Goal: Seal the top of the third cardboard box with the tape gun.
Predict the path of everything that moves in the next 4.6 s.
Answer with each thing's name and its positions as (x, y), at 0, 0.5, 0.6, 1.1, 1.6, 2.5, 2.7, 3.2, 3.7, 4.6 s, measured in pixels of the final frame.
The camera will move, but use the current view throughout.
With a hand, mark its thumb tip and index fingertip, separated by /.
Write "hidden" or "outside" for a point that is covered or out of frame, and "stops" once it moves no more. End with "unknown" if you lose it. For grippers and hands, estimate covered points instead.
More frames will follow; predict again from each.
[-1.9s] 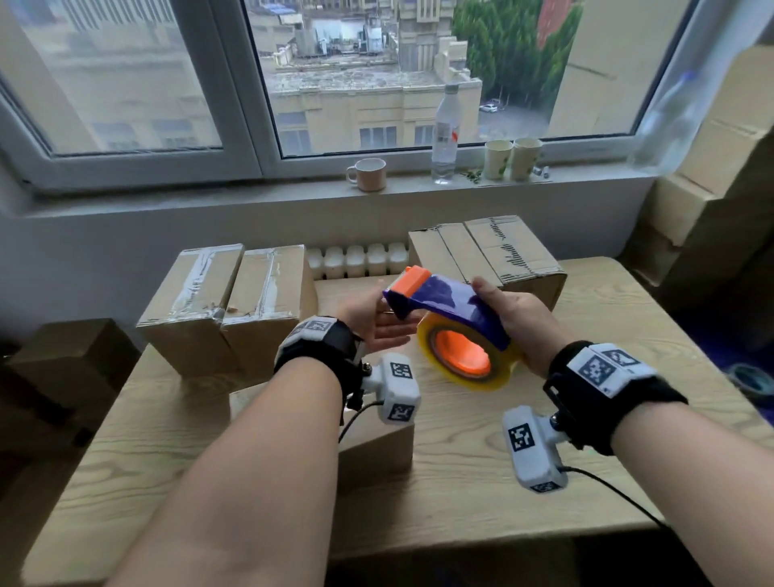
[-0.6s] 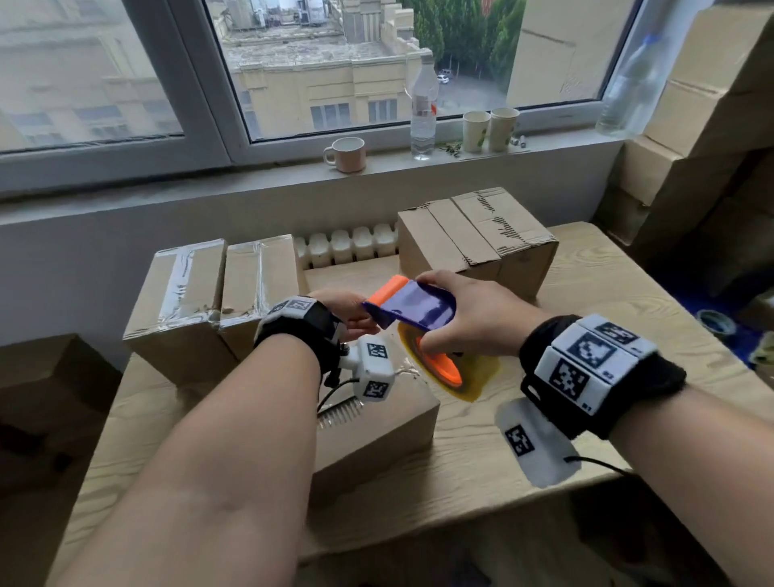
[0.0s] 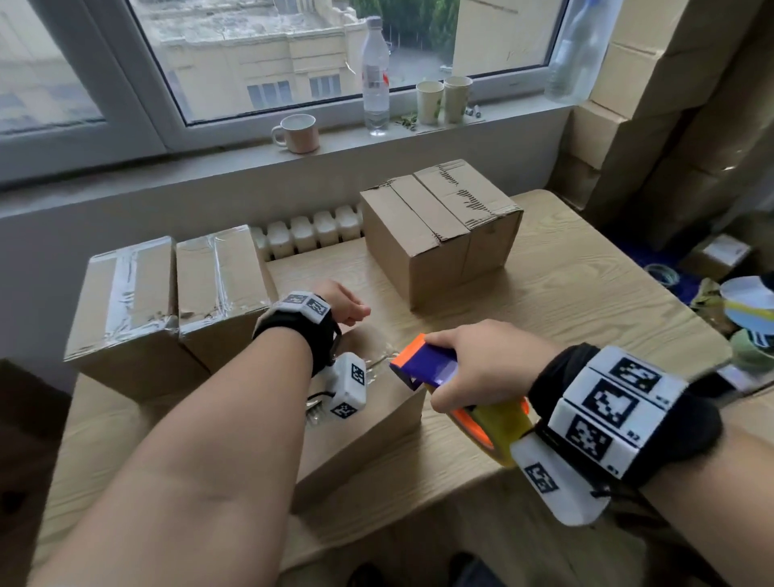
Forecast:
orange and blue tape gun: (462, 397) (462, 401) (462, 401) (455, 393) (450, 395) (470, 411) (495, 426) (499, 433) (485, 357) (459, 352)
left hand: (371, 308)/(363, 311) (376, 313)/(372, 315) (377, 313)/(373, 314) (378, 315)/(373, 314) (381, 328)/(383, 327) (391, 344)/(395, 345) (392, 344)/(395, 344) (393, 344)/(396, 341) (372, 328)/(371, 327) (364, 329)/(355, 330)
right hand: (429, 399)/(419, 350) (426, 401)/(423, 355) (425, 402)/(422, 354) (422, 403)/(423, 356) (422, 402)/(423, 357) (438, 410)/(433, 367) (457, 426)/(445, 372) (472, 438)/(457, 396) (471, 369)/(474, 328) (383, 338)/(390, 339)

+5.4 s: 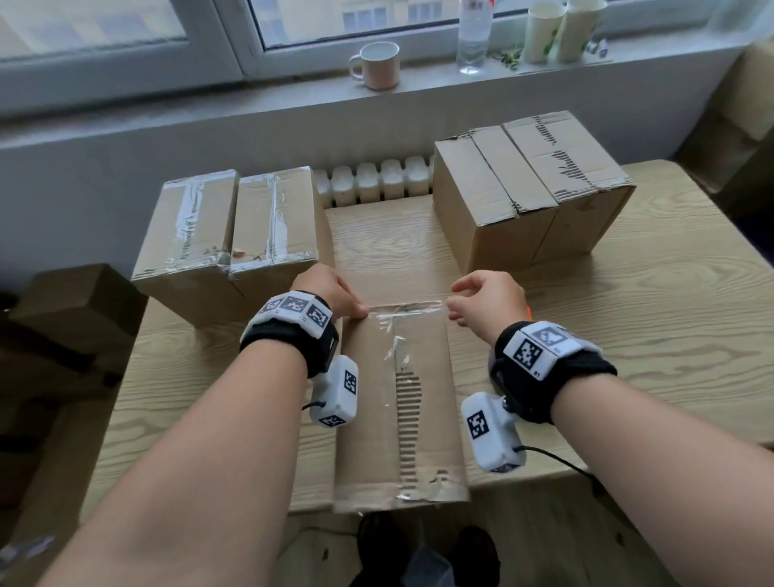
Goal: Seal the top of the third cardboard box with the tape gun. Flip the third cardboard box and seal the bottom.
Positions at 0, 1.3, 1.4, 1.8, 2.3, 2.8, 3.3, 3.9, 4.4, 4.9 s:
orange and blue tape gun: (514, 352) (514, 352) (514, 352) (511, 342) (511, 342) (547, 300) (542, 287) (492, 295) (471, 308) (524, 363)
cardboard box with torn strip: (399, 405) (401, 381) (406, 380) (406, 376) (405, 380) (389, 389) stops
left hand: (369, 310)/(357, 306) (436, 328)/(412, 281) (460, 330)/(451, 272) (443, 310)/(418, 299) (441, 309)/(421, 297) (435, 252)/(448, 260) (466, 239)/(473, 252) (431, 251)/(431, 264) (404, 247)/(405, 250) (392, 263)/(391, 265)
right hand: (450, 300)/(446, 294) (495, 300)/(484, 308) (512, 307)/(502, 320) (481, 342)/(519, 349) (497, 355)/(517, 355) (568, 251)/(561, 290) (559, 228)/(559, 262) (487, 289)/(501, 253) (458, 325)/(444, 236) (496, 358)/(473, 292)

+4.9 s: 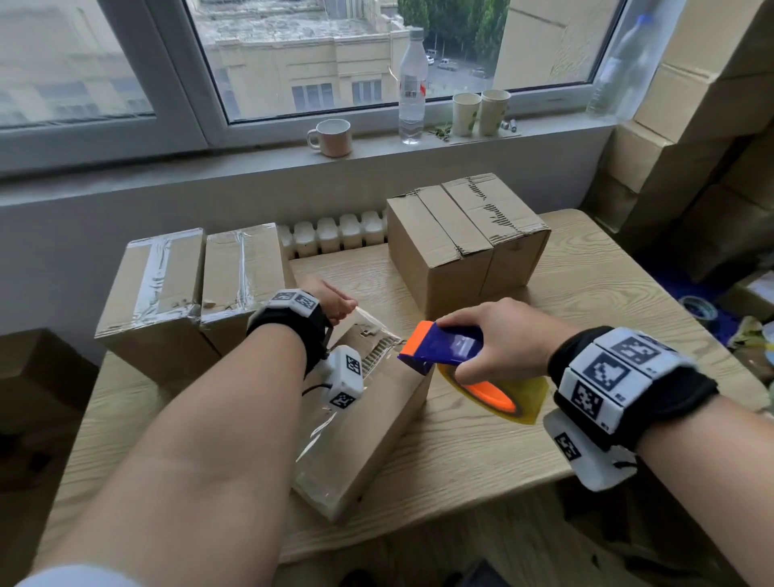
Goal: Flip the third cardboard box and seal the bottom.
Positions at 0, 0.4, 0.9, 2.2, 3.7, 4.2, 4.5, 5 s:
orange and blue tape gun: (472, 366) (481, 367) (479, 362) (475, 364) (506, 392) (496, 389) (474, 385) (474, 367)
cardboard box with torn strip: (360, 421) (360, 421) (360, 421) (361, 420) (383, 418) (386, 410) stops
left hand: (358, 304)/(358, 306) (368, 313)/(366, 309) (365, 310)/(363, 308) (384, 332)/(384, 323) (409, 343)/(413, 340) stops
right hand: (453, 374)/(430, 322) (458, 374)/(438, 326) (457, 365)/(438, 320) (456, 366)/(442, 322) (485, 398)/(462, 354) (485, 372)/(466, 367) (480, 397)/(475, 378) (471, 376)/(454, 362)

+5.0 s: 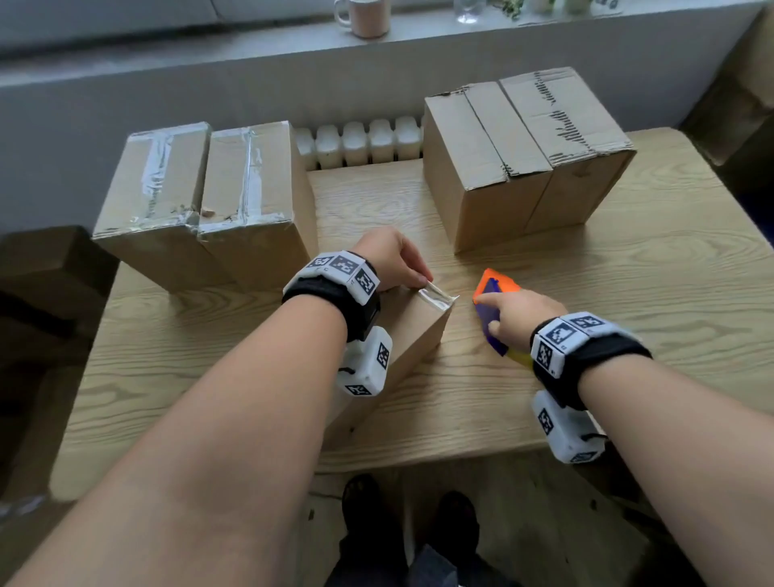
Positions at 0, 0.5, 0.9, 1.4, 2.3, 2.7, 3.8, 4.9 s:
orange and blue tape gun: (501, 315) (491, 323) (496, 331) stops
cardboard box with torn strip: (393, 345) (390, 340) (390, 342) (372, 349) (396, 248) (366, 192) (341, 169) (341, 169)
plain cardboard box: (484, 163) (484, 163) (484, 163) (484, 163) (484, 163) (484, 163) (474, 158) (502, 170)
left hand: (425, 280)/(430, 275) (427, 283)/(430, 276) (420, 278)/(423, 270) (382, 271)/(378, 243) (360, 262)/(349, 227) (326, 197)/(323, 162) (420, 122)/(408, 110) (460, 92)/(454, 78)
right hand: (495, 324)/(478, 306) (482, 348)/(462, 327) (433, 299)/(447, 311) (426, 289)/(441, 308) (425, 227)/(434, 227) (380, 152)/(402, 161) (509, 135)/(516, 149) (539, 149)/(546, 200)

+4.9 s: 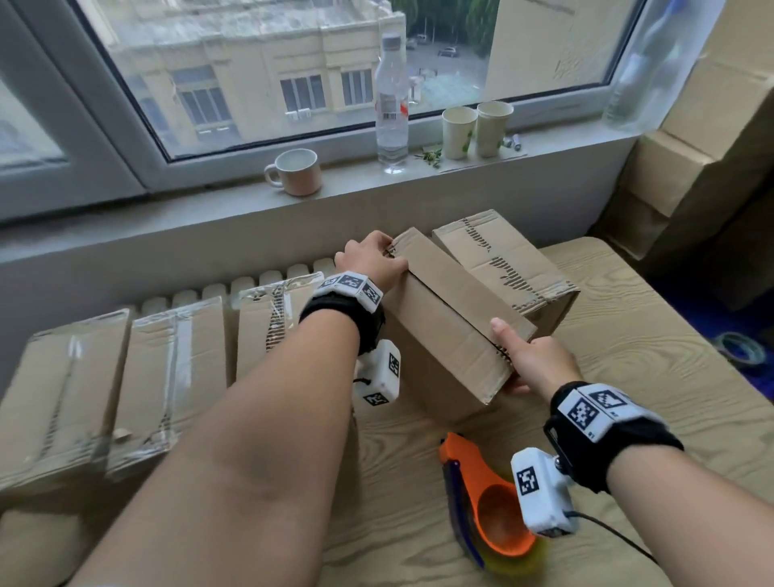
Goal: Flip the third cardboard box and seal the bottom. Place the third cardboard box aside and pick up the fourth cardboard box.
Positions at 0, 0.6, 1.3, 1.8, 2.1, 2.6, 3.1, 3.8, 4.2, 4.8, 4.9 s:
orange and blue tape gun: (489, 506) (489, 506) (489, 506) (489, 506) (474, 503) (477, 490) (520, 435) (415, 483) (356, 496) (316, 539) (313, 536)
plain cardboard box: (453, 321) (481, 390) (337, 523) (337, 508) (344, 504) (344, 508) (374, 519) (372, 545) stops
left hand: (398, 258)/(390, 241) (383, 312)/(346, 311) (202, 505)/(190, 538) (246, 495)/(202, 510) (259, 492)/(238, 505) (261, 492)/(243, 508) (277, 493)/(239, 460) (295, 429)/(310, 445) (258, 479)/(253, 466) (216, 491)/(214, 513) (216, 493)/(215, 521)
right hand: (487, 316)/(504, 354) (588, 363)/(601, 410) (391, 489)/(436, 513) (426, 443)/(437, 478) (452, 487)/(479, 496) (476, 562)/(458, 496) (518, 447)/(541, 435) (446, 529)/(424, 485) (384, 544)/(369, 500) (333, 586)/(263, 470) (358, 585)/(266, 483)

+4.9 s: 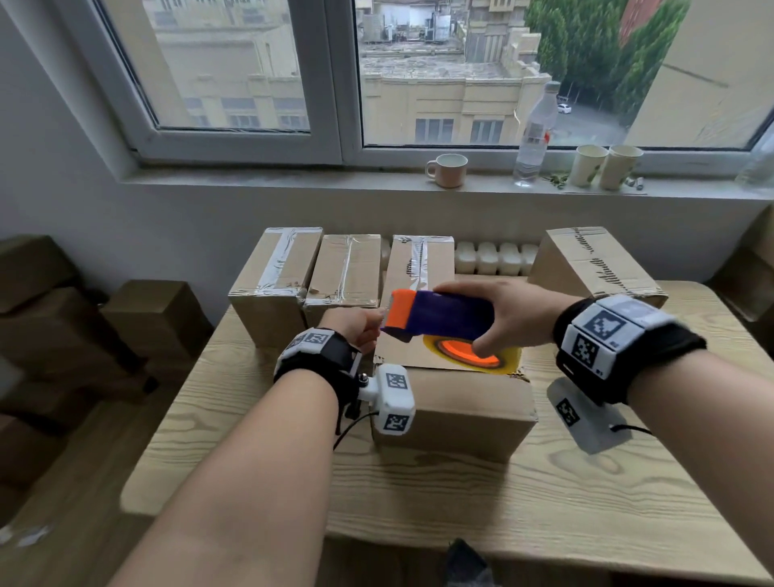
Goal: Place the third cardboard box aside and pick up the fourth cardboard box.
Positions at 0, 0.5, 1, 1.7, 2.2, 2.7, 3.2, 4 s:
orange and blue tape gun: (450, 324) (481, 349) (472, 352) (436, 349) (434, 356) (469, 356) (485, 364) (473, 365)
plain cardboard box: (453, 402) (453, 402) (453, 402) (415, 390) stops
left hand: (381, 316)/(385, 320) (364, 355)/(361, 358) (370, 366)/(369, 366) (364, 347)/(349, 348) (354, 343)/(348, 347) (357, 345)/(349, 348) (381, 344)/(341, 331) (364, 349)/(357, 352)
right hand: (472, 350)/(432, 290) (499, 362)/(451, 319) (482, 359)/(443, 324) (444, 362)/(405, 318) (432, 356)/(397, 330) (470, 363)/(429, 330) (480, 369)/(443, 344) (472, 369)/(439, 344)

